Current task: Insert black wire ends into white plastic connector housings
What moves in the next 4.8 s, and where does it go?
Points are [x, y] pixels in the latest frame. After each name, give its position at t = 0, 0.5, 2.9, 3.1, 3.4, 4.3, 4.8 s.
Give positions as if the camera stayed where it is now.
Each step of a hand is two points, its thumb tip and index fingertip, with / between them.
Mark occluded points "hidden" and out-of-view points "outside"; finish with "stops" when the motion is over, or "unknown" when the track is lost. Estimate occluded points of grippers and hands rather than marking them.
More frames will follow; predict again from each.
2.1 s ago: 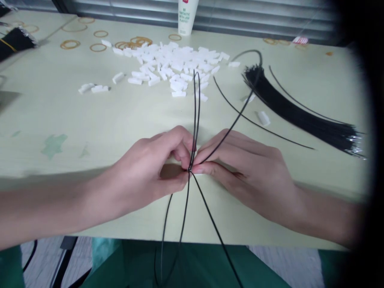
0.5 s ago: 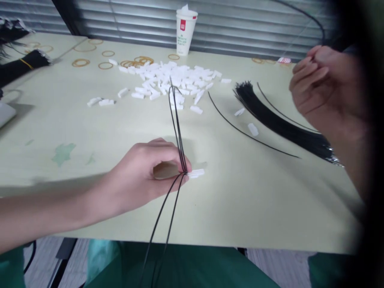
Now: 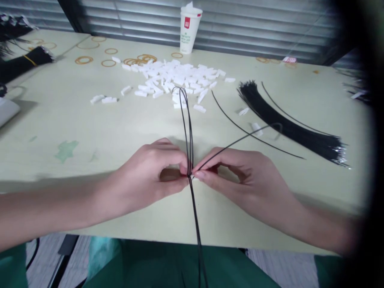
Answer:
thin black wire: [251, 135] [251, 135] hidden [226, 138] [214, 111] [287, 146] [280, 118]
left hand: [185, 176]/[187, 182] [185, 175]/[187, 178] [189, 175]/[193, 177] [187, 176]/[196, 178] [186, 180]/[198, 181] [184, 180]/[196, 183] [185, 179]/[195, 184]

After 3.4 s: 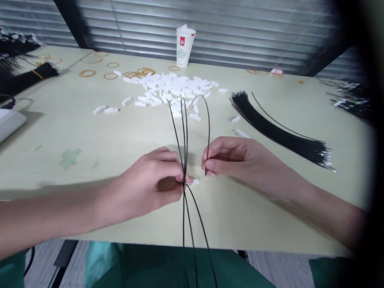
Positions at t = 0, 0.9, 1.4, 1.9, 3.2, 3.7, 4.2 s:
thin black wire: [209, 120] [273, 152] [265, 127] [207, 115] [209, 127] [211, 128] [212, 127]
right hand: [208, 169]/[207, 165] [201, 178]/[198, 176] [201, 174]/[197, 172] [202, 181]/[197, 176] unknown

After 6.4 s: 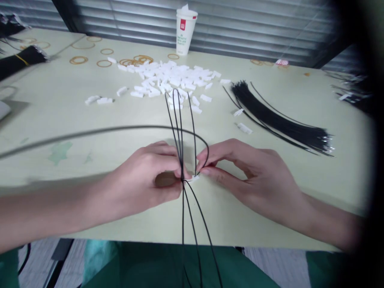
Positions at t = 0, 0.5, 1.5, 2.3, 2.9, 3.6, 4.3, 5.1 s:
thin black wire: [194, 128] [201, 124] [197, 127] [197, 129] [199, 129] [196, 129] [197, 130] [194, 130]
thin black wire: [126, 127] [218, 105] [200, 118] [201, 121] [201, 120] [198, 121] [200, 123] [183, 128]
thin black wire: hidden hidden hidden hidden [225, 124] [231, 128] [208, 104] [191, 124]
right hand: [206, 172]/[202, 163] [203, 175]/[209, 168] [227, 136]/[225, 136] unknown

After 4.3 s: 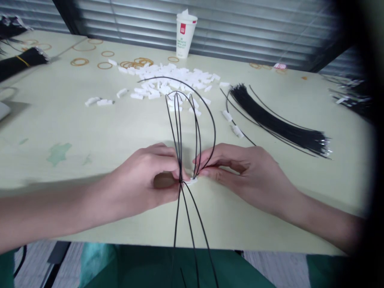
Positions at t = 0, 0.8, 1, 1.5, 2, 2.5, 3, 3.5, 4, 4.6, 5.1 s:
thin black wire: [196, 132] [193, 132] [188, 130] hidden hidden hidden hidden hidden hidden hidden hidden
thin black wire: [199, 126] [183, 130] [176, 126] hidden hidden hidden hidden hidden hidden hidden hidden
thin black wire: [207, 106] [190, 126] [164, 126] [186, 118] [186, 119] [186, 116] [183, 114] [181, 113] [175, 119] stops
thin black wire: [241, 132] [241, 132] [241, 132] [238, 130] [234, 128] [228, 126] [293, 136] [293, 157] [232, 243] [236, 238] [238, 239]

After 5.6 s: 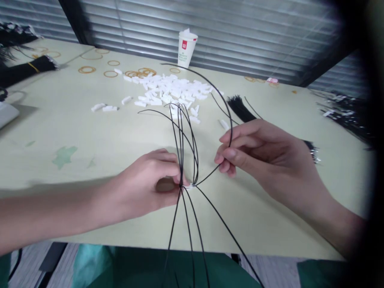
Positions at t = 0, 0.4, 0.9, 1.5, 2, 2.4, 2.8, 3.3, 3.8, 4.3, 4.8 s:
thin black wire: [231, 234] [232, 235] [232, 236] [231, 237] [214, 238] [218, 238] [224, 239] stops
thin black wire: [225, 102] [227, 102] [214, 128] [287, 181] [268, 219] [231, 235] [247, 234] [247, 233] stops
thin black wire: hidden hidden hidden hidden hidden hidden hidden [267, 115] [234, 140] [243, 135] [242, 124]
right hand: [225, 153]/[225, 143] [225, 157]/[225, 144] [205, 188]/[205, 176] [204, 182]/[205, 178] [208, 186]/[201, 189] [212, 192]/[197, 188] unknown

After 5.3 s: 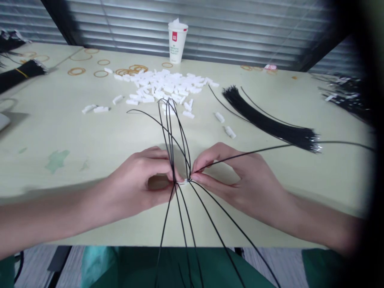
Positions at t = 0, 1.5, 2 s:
white connector housing with black wires: [182, 182] [180, 191] [140, 130]
left hand: [176, 184]/[184, 185] [181, 183]/[181, 192] [147, 109]/[144, 127]
right hand: [197, 175]/[197, 173] [170, 169]/[156, 160] [278, 97]/[246, 113]

